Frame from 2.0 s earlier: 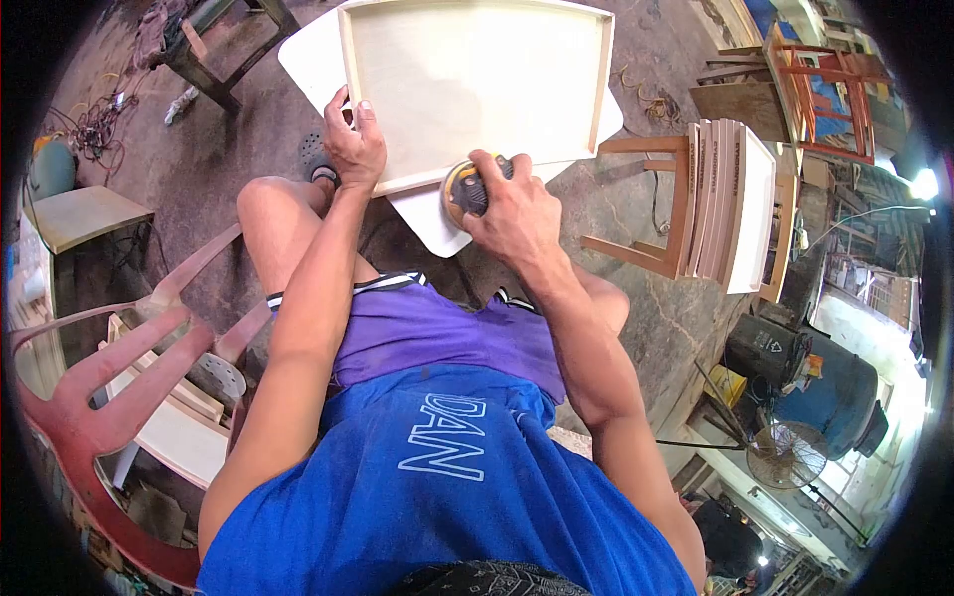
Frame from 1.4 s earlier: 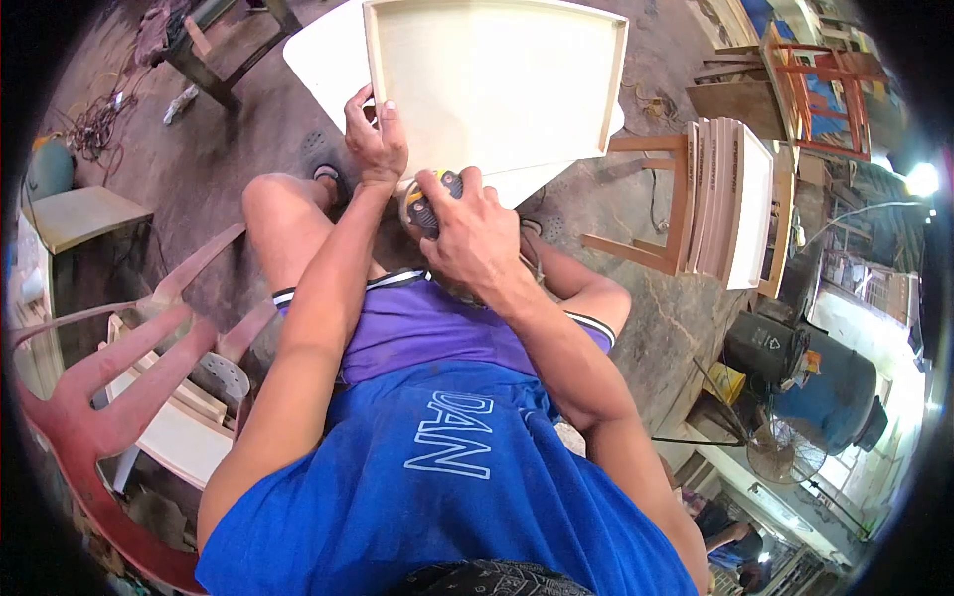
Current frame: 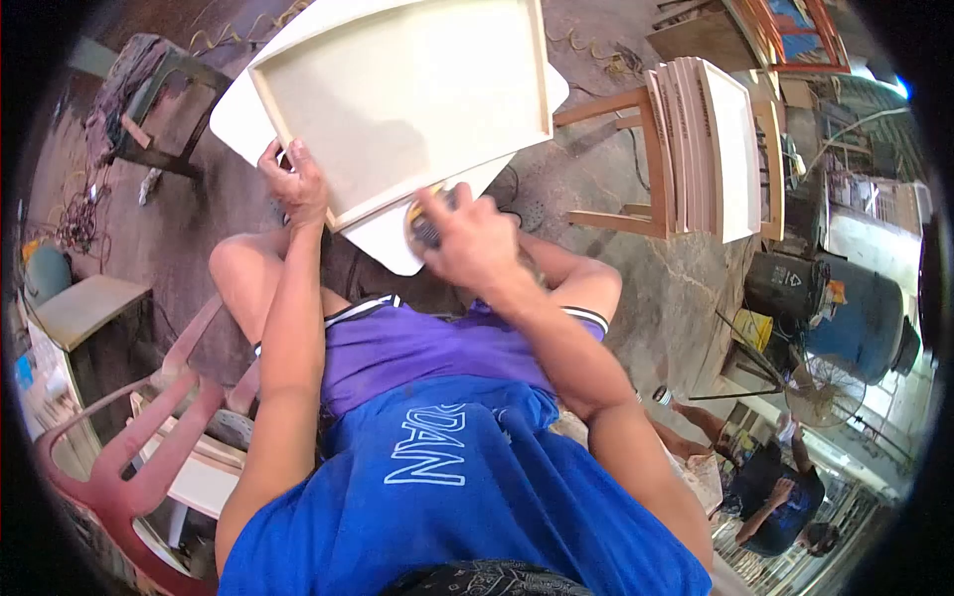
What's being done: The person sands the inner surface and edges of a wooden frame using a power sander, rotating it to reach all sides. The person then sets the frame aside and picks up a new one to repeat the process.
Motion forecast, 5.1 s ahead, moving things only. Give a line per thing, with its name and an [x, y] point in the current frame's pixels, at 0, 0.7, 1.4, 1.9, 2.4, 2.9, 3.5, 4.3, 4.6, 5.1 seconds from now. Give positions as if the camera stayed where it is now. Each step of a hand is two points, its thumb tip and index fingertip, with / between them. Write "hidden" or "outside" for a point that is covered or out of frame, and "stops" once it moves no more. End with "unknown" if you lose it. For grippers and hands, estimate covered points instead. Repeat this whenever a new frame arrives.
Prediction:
light wooden tray frame: [405, 104] [388, 131] [384, 107] [379, 105] [375, 106] [382, 103] [384, 103] [386, 103] [382, 102] hidden
yellow and black orbital sander: [435, 221] [551, 204] [472, 200] [460, 153] [514, 104] [543, 90] [539, 89] [491, 116] [533, 85] [536, 117]
left hand: [300, 140]/[278, 142] [292, 61]/[282, 43] [320, 122]/[271, 118] [338, 133]/[288, 132] stops
right hand: [429, 246]/[425, 195] [563, 234]/[565, 176] [472, 221]/[465, 174] [466, 172]/[464, 119] [520, 101]/[527, 57] [545, 84]/[558, 46] [542, 82]/[556, 45] [479, 127]/[493, 87] [535, 86]/[545, 47] [542, 123]/[550, 80]

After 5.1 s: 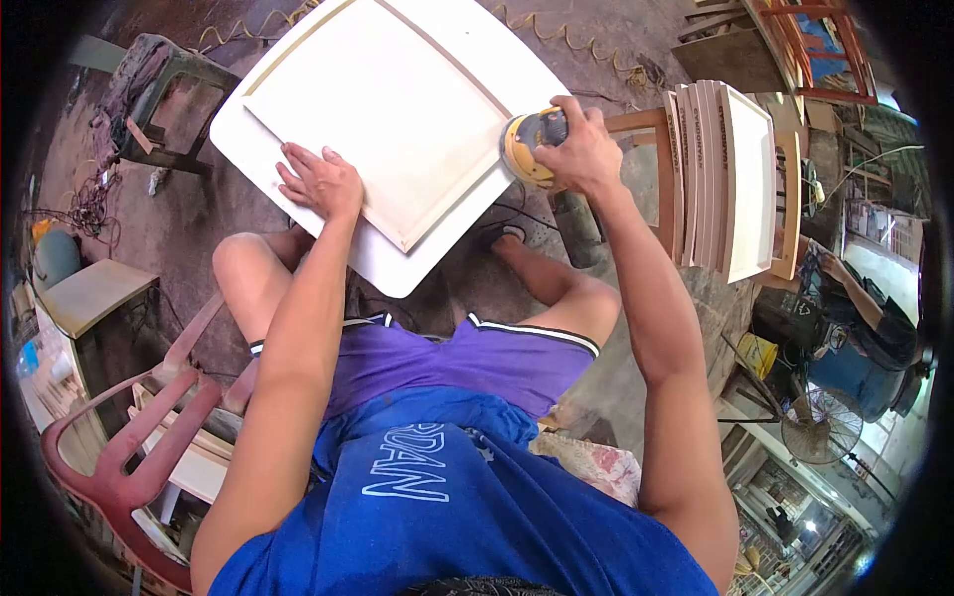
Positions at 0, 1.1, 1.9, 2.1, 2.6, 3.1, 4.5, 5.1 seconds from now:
yellow and black orbital sander: [537, 146] [538, 101] [502, 172] [514, 167] [527, 151] [488, 179] [509, 157] [447, 212]
right hand: [541, 153]/[555, 106] [542, 98]/[557, 56] [514, 188]/[520, 135] [525, 182]/[535, 131] [541, 160]/[544, 110] [499, 200]/[488, 145] [521, 172]/[516, 118] [452, 232]/[440, 189]

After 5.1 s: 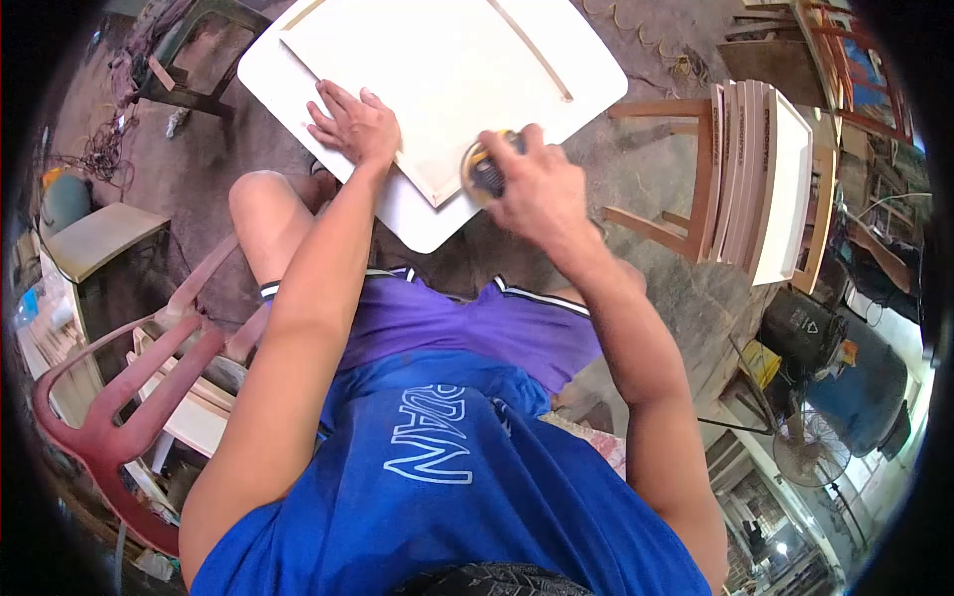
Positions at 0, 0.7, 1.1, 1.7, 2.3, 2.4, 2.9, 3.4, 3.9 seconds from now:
light wooden tray frame: [423, 82] [431, 73] [429, 70] [431, 72] [454, 69] [462, 77] [618, 148] [520, 165] [423, 160]
yellow and black orbital sander: [492, 167] [466, 180] [588, 99] [496, 205] [658, 248] [663, 250] [666, 250] [690, 268] [838, 428]
left hand: [367, 92]/[320, 84] [367, 93]/[321, 84] [367, 93]/[322, 83] [368, 94]/[326, 81] [449, 205]/[463, 184] [451, 209]/[465, 191] [501, 245]/[493, 201] [170, 237]/[257, 139] [341, 187]/[317, 86]
right hand: [495, 189]/[487, 141] [466, 206]/[458, 158] [589, 110]/[608, 66] [504, 237]/[481, 193] [652, 275]/[690, 239] [656, 273]/[698, 241] [658, 270]/[705, 245] [687, 291]/[747, 254] unknown

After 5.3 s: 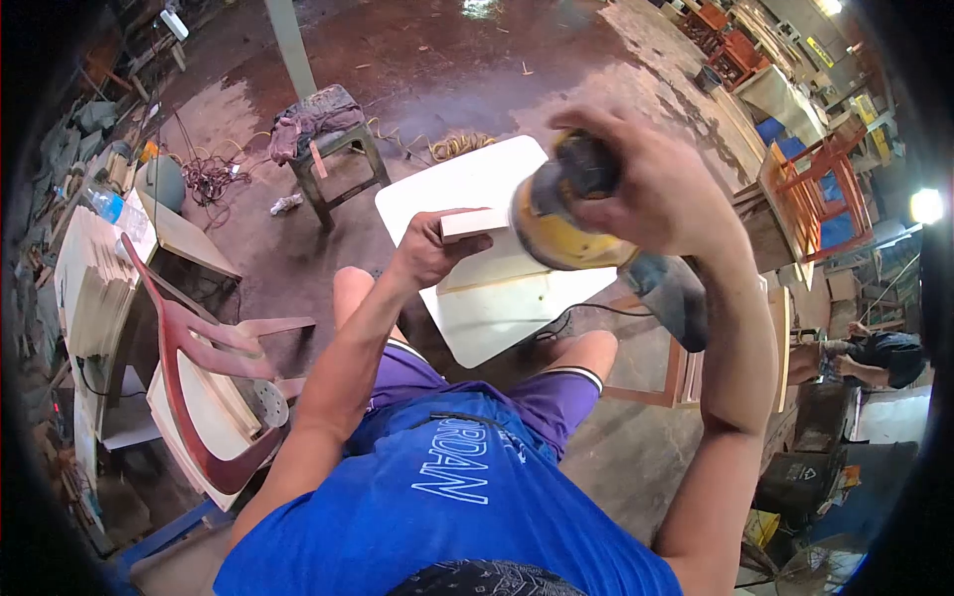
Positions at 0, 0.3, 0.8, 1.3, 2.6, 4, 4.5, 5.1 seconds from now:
light wooden tray frame: [499, 250] [491, 279] [530, 237] [528, 244] [551, 265] [547, 287] [478, 298] [541, 265]
yellow and black orbital sander: [575, 209] [497, 215] [678, 193] [666, 207] [702, 233] [683, 235] [541, 259] [681, 221]
left hand: [486, 249]/[491, 219] [476, 245]/[482, 215] [477, 242]/[480, 216] [482, 249]/[485, 222] [492, 281]/[497, 253] [495, 299]/[494, 273] [492, 300]/[502, 281] [498, 289]/[501, 261]
right hand: [591, 203]/[567, 128] [505, 225]/[478, 138] [688, 177]/[684, 123] [680, 204]/[670, 137] [715, 225]/[720, 170] [693, 224]/[700, 166] [567, 275]/[543, 187] [704, 220]/[701, 158]

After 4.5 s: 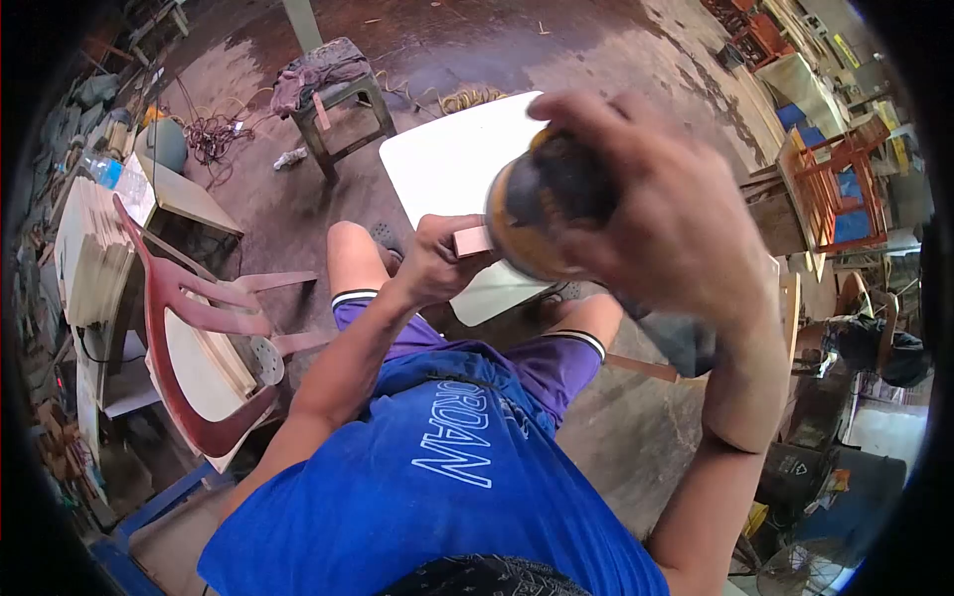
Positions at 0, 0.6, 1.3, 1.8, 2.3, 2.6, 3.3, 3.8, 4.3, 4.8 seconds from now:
light wooden tray frame: [480, 250] [550, 218] [602, 222] [609, 211] [550, 219] [526, 224] [532, 217] [546, 226] [544, 218] [577, 221]
yellow and black orbital sander: [552, 206] [704, 185] [748, 278] [746, 304] [671, 263] [630, 252] [648, 225] [662, 193] [634, 198] [743, 240]
left hand: [495, 254]/[507, 233] [502, 242]/[507, 211] [573, 234]/[598, 165] [532, 185]/[530, 167] [465, 231]/[465, 214] [471, 232]/[474, 216] [509, 247]/[505, 200] [515, 216]/[513, 211] [524, 217]/[508, 207] [522, 216]/[513, 201]
right hand: [580, 226]/[556, 124] [730, 186]/[729, 121] [754, 288]/[775, 241] [749, 322]/[779, 272] [688, 289]/[706, 215] [653, 278]/[657, 196] [663, 238]/[672, 171] [674, 199]/[678, 151] [635, 199]/[644, 149] [751, 235]/[761, 199]

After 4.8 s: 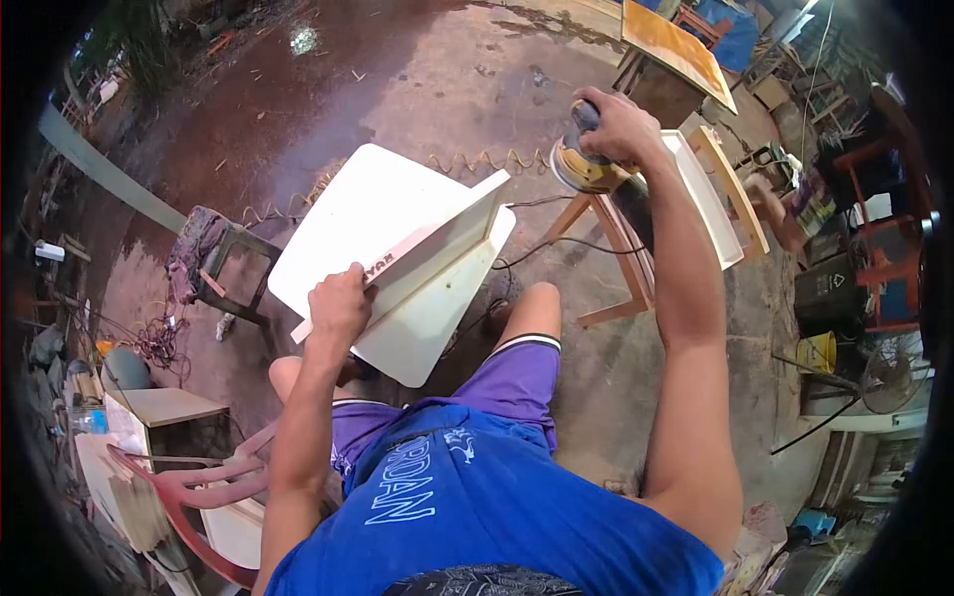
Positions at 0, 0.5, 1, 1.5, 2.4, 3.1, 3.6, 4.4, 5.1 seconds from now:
light wooden tray frame: [420, 256] [449, 213] [362, 274] [322, 308] [436, 178] [361, 273] [315, 324] [364, 268] [397, 241]
yellow and black orbital sander: [589, 153] [637, 192] [428, 191] [278, 285] [231, 320] [443, 141] [269, 298] [518, 111] [610, 205]
left hand: [371, 288]/[355, 282] [427, 203]/[409, 194] [337, 279]/[334, 259] [315, 306]/[310, 291] [324, 322]/[314, 304] [321, 314]/[315, 305] [320, 320]/[310, 305] [315, 315]/[307, 303] [373, 221]/[357, 204]
right hand: [591, 143]/[580, 99] [657, 200]/[656, 120] [473, 185]/[403, 88] [295, 271]/[228, 220] [239, 346]/[206, 285] [437, 126]/[413, 62] [266, 298]/[217, 235] [523, 97]/[498, 38] [631, 214]/[624, 130]

